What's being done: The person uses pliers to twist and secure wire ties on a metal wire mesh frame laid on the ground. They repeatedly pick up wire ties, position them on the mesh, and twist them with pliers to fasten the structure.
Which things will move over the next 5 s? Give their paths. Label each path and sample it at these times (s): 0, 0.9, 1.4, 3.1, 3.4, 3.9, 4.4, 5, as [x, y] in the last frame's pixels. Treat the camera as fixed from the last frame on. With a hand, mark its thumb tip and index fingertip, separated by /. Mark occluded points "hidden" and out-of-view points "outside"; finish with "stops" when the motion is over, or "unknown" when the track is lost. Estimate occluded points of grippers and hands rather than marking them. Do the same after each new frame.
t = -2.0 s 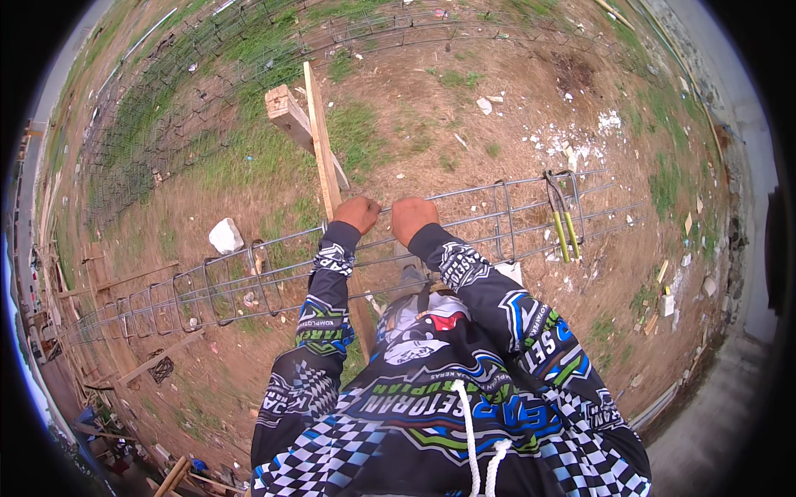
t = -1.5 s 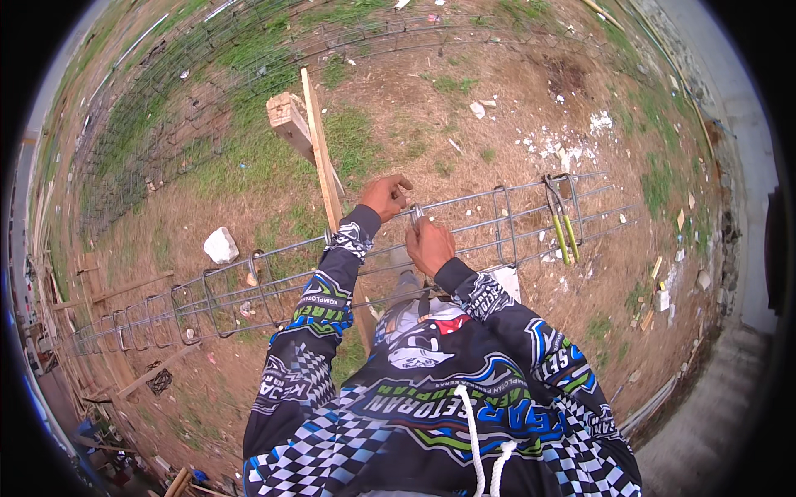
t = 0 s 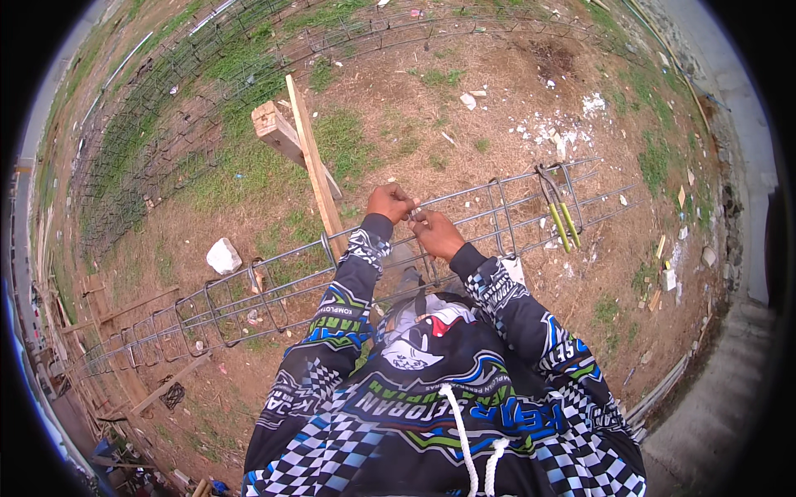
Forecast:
pliers with yellow-green handles: [556, 206] [556, 206] [556, 206] [556, 206] [556, 206] [554, 197] [523, 173] [432, 158]
right hand: [414, 223]/[416, 221] [415, 205]/[418, 208] [419, 201]/[422, 199] [428, 206]/[430, 209] [440, 182]/[434, 201] [543, 209]/[563, 190] [525, 183]/[501, 170] [447, 156]/[424, 171]

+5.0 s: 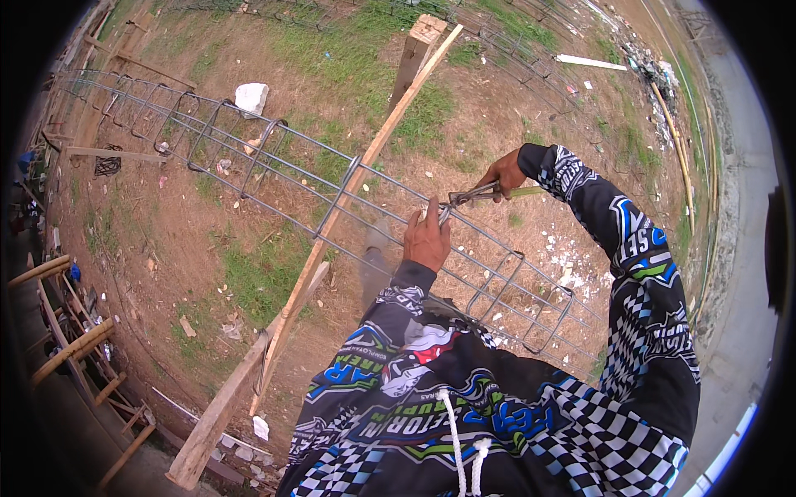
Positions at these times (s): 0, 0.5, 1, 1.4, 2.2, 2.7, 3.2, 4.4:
pliers with yellow-green handles: [493, 191] [478, 191] [483, 211] [492, 203] [490, 202] [491, 210] [474, 179] [500, 190]
left hand: [448, 222]/[437, 201] [448, 224]/[439, 199] [450, 225]/[444, 200] [453, 223]/[445, 199] [456, 224]/[448, 200] [456, 226]/[449, 202] [455, 224]/[446, 199] [495, 200]/[485, 185]
right hand: [501, 201]/[472, 193] [496, 194]/[493, 192] [491, 220]/[501, 217] [506, 221]/[513, 205] [515, 206]/[529, 196] [520, 227]/[529, 209] [511, 185]/[507, 163] [473, 163]/[493, 169]

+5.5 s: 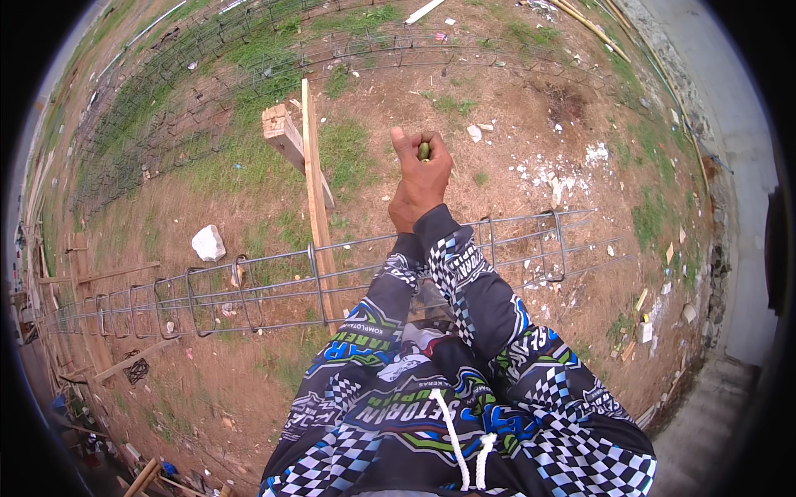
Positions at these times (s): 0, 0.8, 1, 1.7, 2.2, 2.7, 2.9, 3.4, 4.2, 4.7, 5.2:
pliers with yellow-green handles: [424, 155] [421, 180] [426, 180] [455, 259] [502, 268] [539, 249] [538, 248] [549, 252] stops
thin wire tie: hidden hidden hidden hidden hidden [471, 255] [487, 266] [493, 265] [480, 221] stops
left hand: [440, 188]/[428, 184] [435, 209]/[435, 204] [446, 196]/[434, 184] [451, 258]/[467, 242] [494, 259]/[488, 254] [471, 249]/[467, 249] [488, 260]/[482, 256] [480, 249]/[481, 258] [474, 211]/[470, 213] [484, 222]/[488, 214] [478, 218]/[479, 216]
right hand: [400, 130]/[408, 142] [407, 146]/[412, 154] [425, 133]/[429, 151] [459, 280]/[462, 269] [489, 293]/[486, 275] [534, 266]/[549, 237] [532, 263]/[547, 239] [501, 272]/[497, 265] [488, 240]/[493, 242] [490, 238]/[496, 240] [494, 232]/[495, 228]

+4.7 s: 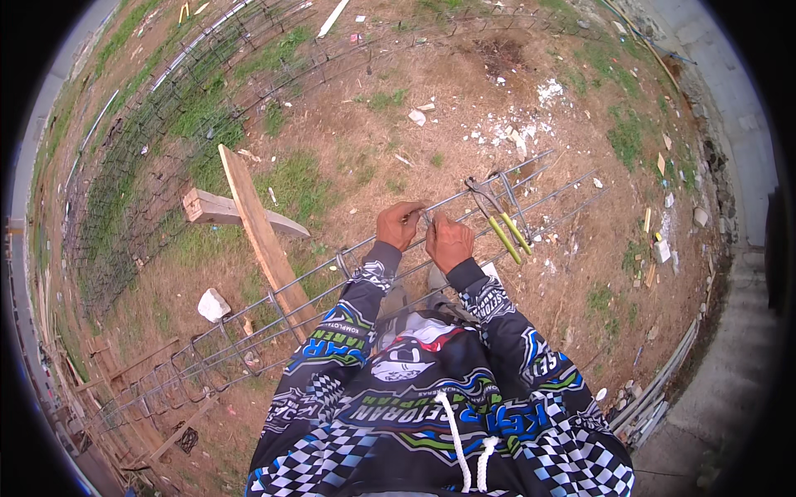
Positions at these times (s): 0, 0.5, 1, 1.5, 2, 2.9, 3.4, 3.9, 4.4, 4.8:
pliers with yellow-green handles: [498, 220] [498, 220] [498, 220] [498, 220] [498, 220] [498, 220] [498, 220] [480, 204] [497, 202] [449, 170]
left hand: [419, 212]/[422, 203] [413, 211]/[415, 208] [409, 217]/[411, 214] [407, 218]/[408, 215] [413, 215]/[413, 211] [420, 216]/[417, 209] [417, 209]/[412, 204] [421, 209]/[421, 203] [425, 211]/[421, 195] [428, 214]/[405, 191]
right hand: [430, 227]/[437, 226] [432, 219]/[435, 214] [421, 205]/[418, 203] [419, 204]/[425, 204] [431, 229]/[427, 221] [410, 200]/[424, 202] [424, 208]/[429, 207] [458, 204]/[473, 190] [497, 213]/[486, 199] [474, 160]/[441, 179]

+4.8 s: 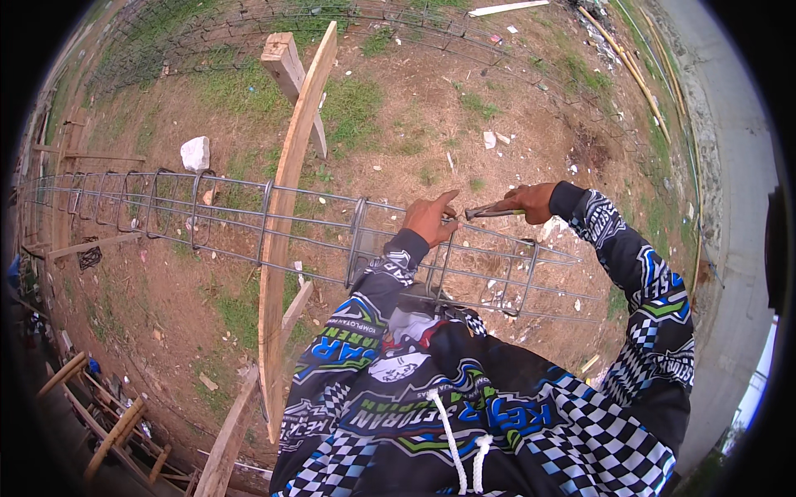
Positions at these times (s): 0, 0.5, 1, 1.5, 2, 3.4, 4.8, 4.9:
pliers with yellow-green handles: [505, 207] [496, 204] [492, 208] [486, 202] [490, 214] [521, 213] [510, 156] [503, 166]
left hand: [459, 227]/[455, 192] [460, 228]/[457, 194] [473, 237]/[459, 199] [439, 230]/[457, 214] [444, 224]/[456, 215] [520, 233]/[521, 211] [496, 198]/[490, 169] [491, 196]/[488, 169]
right hand: [529, 217]/[490, 208] [524, 206]/[491, 207] [521, 212]/[493, 206] [504, 200]/[499, 192] [503, 221]/[507, 214] [539, 236]/[540, 220] [499, 133]/[499, 140] [495, 133]/[496, 135]

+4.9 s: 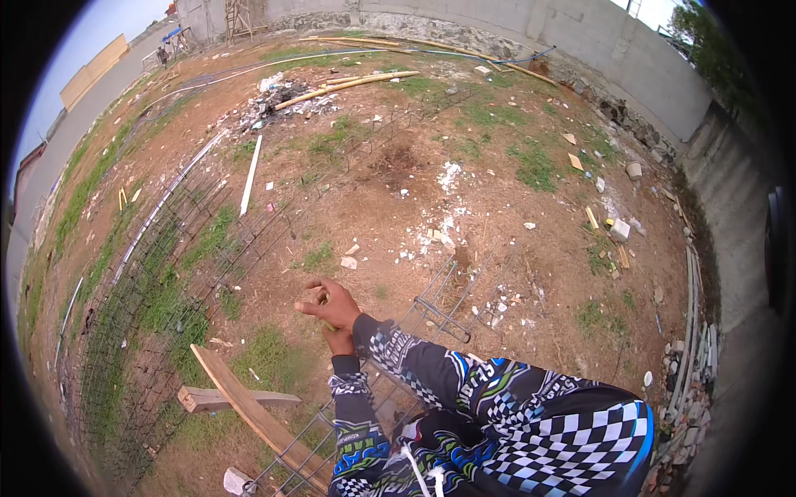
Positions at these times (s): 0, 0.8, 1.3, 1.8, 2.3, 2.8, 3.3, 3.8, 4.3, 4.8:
pliers with yellow-green handles: [326, 311] [329, 301] [331, 295] [349, 322] [336, 401] [416, 489] [426, 492] outside [460, 482] outside
left hand: [362, 313]/[344, 302] [350, 310]/[329, 296] [366, 311]/[351, 292] [343, 327]/[333, 302] [350, 389]/[352, 390] [416, 481]/[421, 480] [424, 483]/[429, 482] outside/[445, 496] [469, 484]/[452, 483] outside
right hand: [305, 300]/[311, 294] [293, 284]/[306, 287] [305, 296]/[325, 299] [393, 248]/[388, 262] [364, 337]/[364, 328] [352, 336]/[360, 331] [350, 347]/[353, 338] [349, 291]/[357, 278] [424, 486]/[436, 491] outside

